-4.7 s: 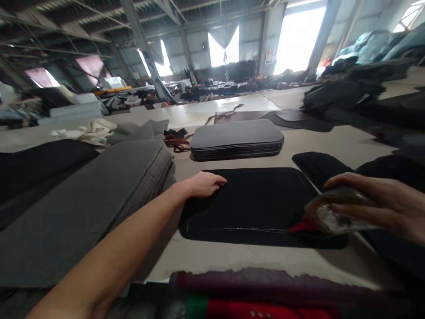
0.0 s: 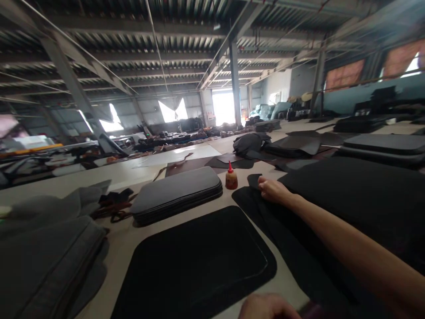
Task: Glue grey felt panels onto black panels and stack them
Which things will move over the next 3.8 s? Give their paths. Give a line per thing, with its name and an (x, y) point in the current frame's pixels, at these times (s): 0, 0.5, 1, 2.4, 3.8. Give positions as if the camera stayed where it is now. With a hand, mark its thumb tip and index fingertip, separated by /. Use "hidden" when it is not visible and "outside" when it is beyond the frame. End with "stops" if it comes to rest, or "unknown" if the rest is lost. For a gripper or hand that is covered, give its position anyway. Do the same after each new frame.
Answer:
long black fabric strip: (292, 239) (291, 238) (293, 238) (296, 244) (268, 237)
right hand: (258, 191)/(260, 190) (258, 188)/(260, 188) (259, 189)/(261, 189) (257, 197)/(259, 194) (283, 239)/(277, 226)

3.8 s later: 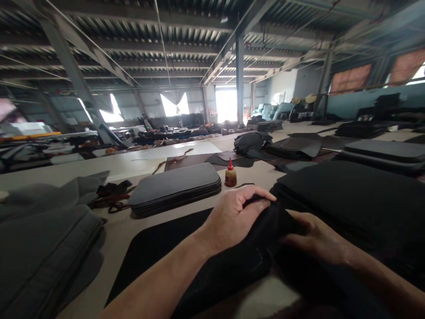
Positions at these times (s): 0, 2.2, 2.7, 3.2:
long black fabric strip: (266, 235) (185, 284) (185, 290) (190, 287)
right hand: (281, 238)/(274, 225) (257, 243)/(267, 245) (257, 244)/(264, 243) (257, 244)/(262, 233)

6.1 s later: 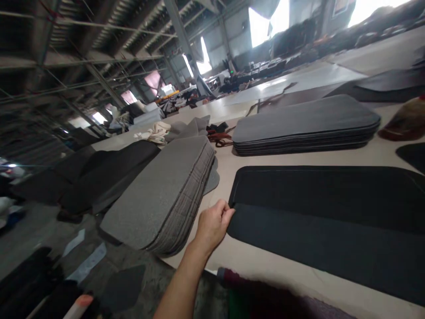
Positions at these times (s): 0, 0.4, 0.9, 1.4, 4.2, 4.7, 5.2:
glue bottle with red nozzle: (405, 122) (405, 122) (405, 122) (405, 122) (337, 179) (292, 195) (286, 214)
long black fabric strip: (319, 244) (331, 246) (334, 243) (336, 244) (299, 239) stops
left hand: (232, 209)/(228, 215) (227, 207)/(223, 207) (280, 229)/(283, 226) (280, 230)/(280, 224) (335, 273)/(331, 250) outside/(326, 300) (220, 219)/(229, 207)

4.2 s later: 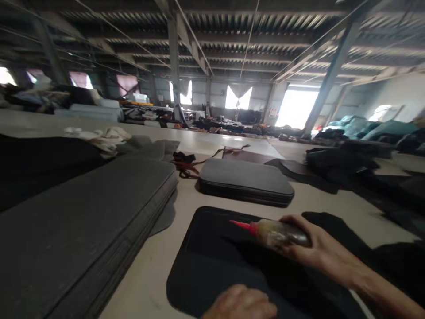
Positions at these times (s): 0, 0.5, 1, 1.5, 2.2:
glue bottle with red nozzle: (278, 235) (244, 255) (241, 279) (214, 281) (216, 273)
left hand: outside/(272, 313) outside (166, 280)/(182, 260) (168, 293)/(181, 258) (169, 290)/(182, 257)
right hand: (282, 245)/(278, 228) (245, 255)/(249, 234) (242, 269)/(240, 253) (218, 271)/(215, 259) (216, 255)/(219, 250)

